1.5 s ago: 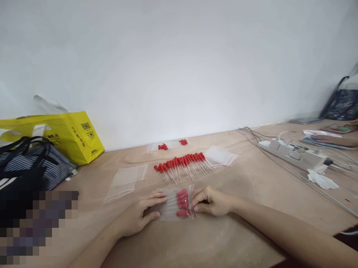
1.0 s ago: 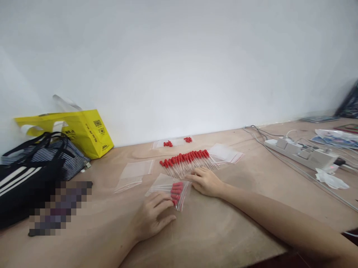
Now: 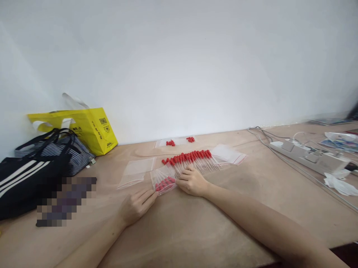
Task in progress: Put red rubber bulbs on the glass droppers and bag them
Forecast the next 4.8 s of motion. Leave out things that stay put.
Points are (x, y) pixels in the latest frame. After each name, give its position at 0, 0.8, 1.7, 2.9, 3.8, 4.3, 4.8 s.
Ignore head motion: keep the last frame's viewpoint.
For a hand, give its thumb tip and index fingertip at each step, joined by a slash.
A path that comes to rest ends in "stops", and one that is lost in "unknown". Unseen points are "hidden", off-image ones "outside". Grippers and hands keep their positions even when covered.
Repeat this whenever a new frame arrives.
clear zip bag of droppers: (164, 180) (162, 180) (159, 180) (150, 167) stops
clear zip bag: (138, 167) (138, 167) (138, 167) hidden (180, 191) stops
left hand: (153, 197)/(159, 196) (152, 195)/(159, 195) (151, 195)/(157, 194) (140, 166)/(142, 162) (179, 207)/(184, 186) (181, 208)/(186, 188) (181, 208)/(187, 189)
right hand: (178, 182)/(177, 183) (174, 183)/(177, 187) (170, 185)/(172, 189) (202, 188)/(198, 190) (201, 188)/(198, 188) (199, 192)/(195, 192) (198, 191)/(196, 190)

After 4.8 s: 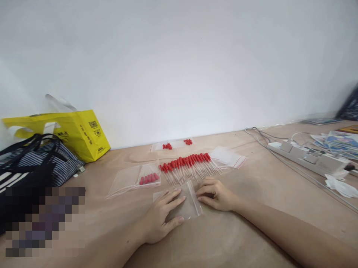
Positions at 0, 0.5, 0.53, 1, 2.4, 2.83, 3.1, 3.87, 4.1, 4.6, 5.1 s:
clear zip bag: (179, 203) (180, 204) (180, 203) (179, 201) (180, 201) (184, 203) (186, 201) (186, 203) (186, 203) (186, 203) (183, 208)
glass dropper with red bulb: hidden hidden hidden hidden hidden (213, 174) (211, 177) (190, 198) (185, 202) (186, 199) (186, 199)
left hand: (181, 221)/(187, 198) (181, 221)/(186, 198) (180, 220)/(186, 197) (179, 214)/(180, 187) (178, 212)/(182, 191) (182, 213)/(185, 192) (184, 214)/(188, 191) (184, 214)/(187, 191) (184, 214)/(186, 191) (173, 219)/(177, 199) (172, 221)/(177, 200)
right hand: (199, 200)/(197, 199) (205, 201)/(194, 204) (205, 202)/(194, 206) (206, 231)/(188, 212) unknown

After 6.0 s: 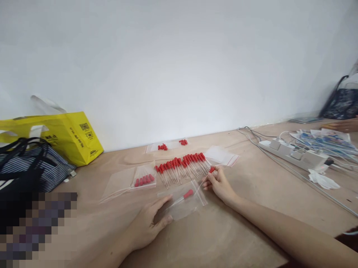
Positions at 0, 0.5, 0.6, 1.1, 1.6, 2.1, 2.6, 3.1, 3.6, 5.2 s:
glass dropper with red bulb: (205, 179) (187, 198) (184, 200) (184, 200) (184, 200) (184, 200) (184, 200) hidden hidden hidden
glass dropper with red bulb: hidden hidden hidden hidden hidden (199, 171) (208, 180) (200, 188) (191, 197) (184, 202)
right hand: (206, 172)/(210, 169) (196, 194)/(194, 199) (195, 196)/(194, 200) (184, 169)/(185, 166) (175, 172)/(175, 165) (202, 175)/(198, 167) (204, 178)/(209, 170) (202, 185)/(206, 180) (201, 195)/(200, 191) (175, 167)/(178, 165)

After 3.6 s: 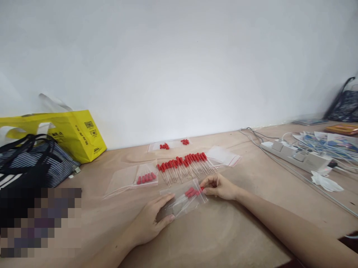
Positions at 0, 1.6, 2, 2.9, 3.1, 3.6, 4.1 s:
glass dropper with red bulb: (193, 195) (185, 200) (185, 200) (185, 200) (185, 200) hidden hidden
glass dropper with red bulb: hidden hidden (181, 160) (207, 179) (205, 183) (193, 195) (186, 199)
right hand: (203, 193)/(201, 190) (177, 166)/(179, 164) (181, 161)/(183, 166) (207, 173)/(210, 175) (205, 180)/(209, 176) (202, 191)/(199, 192) (198, 201)/(198, 200)

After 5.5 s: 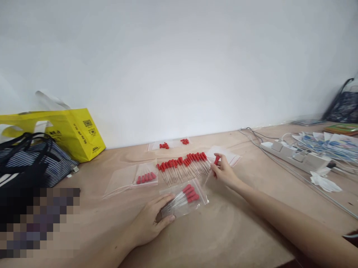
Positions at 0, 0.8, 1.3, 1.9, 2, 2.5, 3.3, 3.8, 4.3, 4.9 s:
clear zip bag: (185, 199) (183, 198) (182, 201) (166, 195) (164, 195) (163, 190) (162, 190) (161, 188) (160, 188) (157, 190)
glass dropper with red bulb: (213, 169) (196, 199) (184, 209) hidden hidden hidden hidden hidden hidden hidden
left hand: (172, 216)/(176, 197) (172, 216)/(176, 196) (172, 217)/(175, 196) (162, 214)/(162, 203) (166, 222)/(165, 212) (157, 209)/(161, 207) (154, 208)/(160, 207) (162, 200)/(168, 199) (158, 201)/(164, 200) (151, 208)/(159, 203)
right hand: (210, 163)/(213, 154) (205, 198)/(201, 200) (198, 208)/(200, 203) (187, 199)/(184, 195) (184, 198)/(183, 197) (181, 193)/(181, 193) (178, 195)/(180, 195) (171, 198)/(174, 197) (170, 197)/(170, 196) (162, 201)/(164, 201)

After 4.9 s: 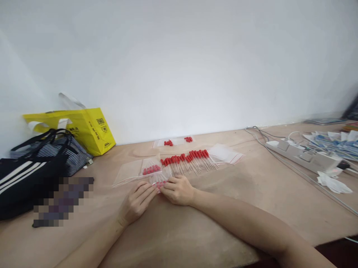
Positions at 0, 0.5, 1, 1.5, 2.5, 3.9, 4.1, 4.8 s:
clear zip bag: (159, 181) (157, 183) (152, 172) (148, 163) stops
clear zip bag: (129, 172) (129, 172) (130, 171) (131, 171) (150, 201) (181, 193) stops
left hand: (153, 196)/(160, 193) (143, 196)/(151, 193) unknown
right hand: (163, 192)/(165, 192) (166, 194)/(165, 192) (203, 186)/(195, 183) (204, 182)/(197, 180) (203, 182)/(197, 181) (199, 219)/(189, 206) (196, 196)/(194, 196) (185, 160)/(185, 153)

